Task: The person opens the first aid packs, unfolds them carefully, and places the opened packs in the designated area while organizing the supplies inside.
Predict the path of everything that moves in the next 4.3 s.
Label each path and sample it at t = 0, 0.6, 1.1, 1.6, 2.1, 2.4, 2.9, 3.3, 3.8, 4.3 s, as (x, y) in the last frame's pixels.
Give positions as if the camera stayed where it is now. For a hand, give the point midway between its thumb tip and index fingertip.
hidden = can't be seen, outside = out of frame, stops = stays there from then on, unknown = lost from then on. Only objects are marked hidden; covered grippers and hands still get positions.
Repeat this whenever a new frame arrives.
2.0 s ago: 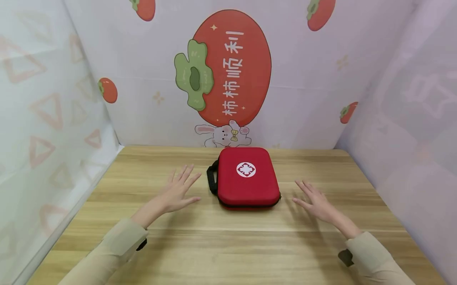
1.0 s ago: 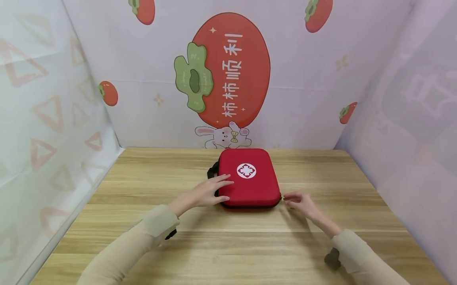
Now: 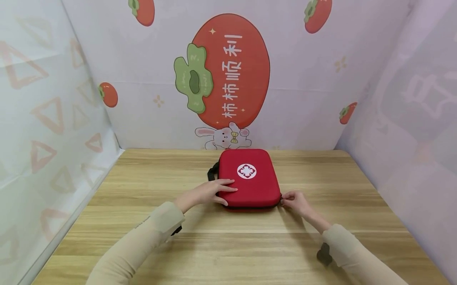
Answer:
red zippered first aid case: (248, 178) (248, 178) (248, 179) (248, 179) (239, 184) (234, 191) (231, 199) stops
right hand: (283, 203) (278, 214) (267, 218) (259, 216) (272, 211) (275, 205) (273, 194) (270, 191) (273, 202) (279, 213)

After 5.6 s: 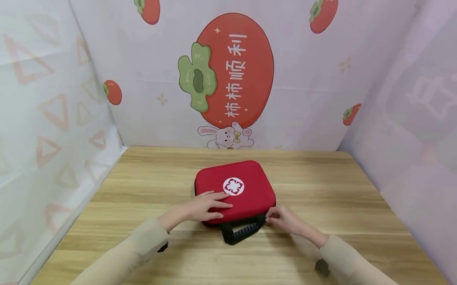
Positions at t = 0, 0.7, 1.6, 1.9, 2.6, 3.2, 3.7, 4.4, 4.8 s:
left hand: (227, 212) (225, 215) (237, 232) (237, 232) (240, 227) unknown
right hand: (267, 223) (278, 206) (271, 187) (272, 190) (277, 212) (273, 230) (259, 234) (267, 222) (275, 210)

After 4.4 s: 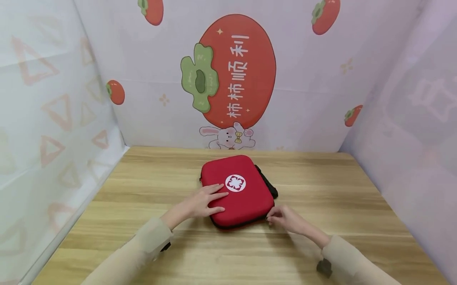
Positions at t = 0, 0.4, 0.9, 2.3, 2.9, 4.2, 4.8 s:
red zippered first aid case: (237, 190) (233, 193) stops
left hand: (225, 204) (227, 216) (233, 224) (244, 221) (244, 217) (240, 217) (229, 222)
right hand: (269, 222) (276, 210) (277, 198) (275, 205) (278, 221) (269, 215) (261, 174)

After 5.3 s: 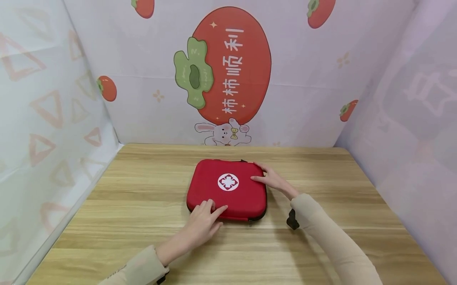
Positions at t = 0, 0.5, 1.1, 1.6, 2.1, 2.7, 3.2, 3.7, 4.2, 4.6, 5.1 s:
red zippered first aid case: (228, 189) (229, 185) (234, 183) (236, 185) (236, 186) (236, 183) (236, 180) (233, 178) (232, 177) (232, 180) (225, 183)
left hand: (225, 217) (219, 203) (216, 192) (218, 188) (221, 194) (221, 192) (217, 188) (227, 192) (226, 186) (214, 180) (191, 168)
right hand: (253, 170) (260, 177) (265, 189) (265, 202) (266, 202) (264, 195) (255, 188) (244, 184) (241, 183) (251, 183) (259, 183)

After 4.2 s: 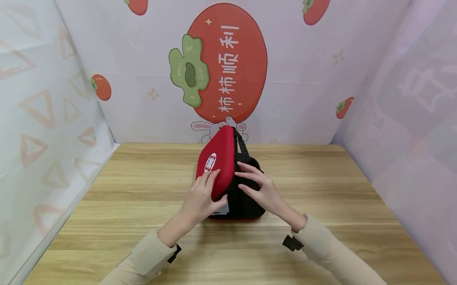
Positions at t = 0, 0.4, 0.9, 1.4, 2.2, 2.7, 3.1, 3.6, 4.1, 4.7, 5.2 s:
red zippered first aid case: (228, 176) (229, 178) (221, 181) (212, 180) (202, 181) (212, 186) (222, 191) (230, 196) (237, 201) (243, 203) (243, 203)
left hand: (222, 185) (210, 179) (188, 167) (164, 164) (138, 169) (143, 185) (151, 197) (160, 207) (168, 218) (172, 224) (194, 204)
right hand: (238, 181) (248, 181) (256, 181) (262, 184) (263, 189) (274, 193) (286, 197) (295, 200) (303, 203) (308, 204) (308, 204)

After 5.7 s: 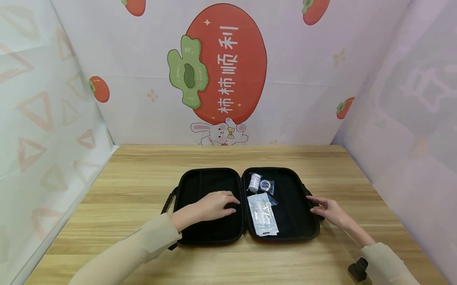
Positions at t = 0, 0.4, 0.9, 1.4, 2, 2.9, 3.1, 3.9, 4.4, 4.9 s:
white and teal flat packet: (262, 214) (262, 214) (263, 213) (265, 211) (267, 210) (252, 188) (244, 186) (214, 178) (198, 177) (184, 181)
left hand: (237, 209) (255, 213) (261, 214) (262, 217) (263, 212) (250, 190) (243, 187) (210, 177) (191, 176) (175, 179)

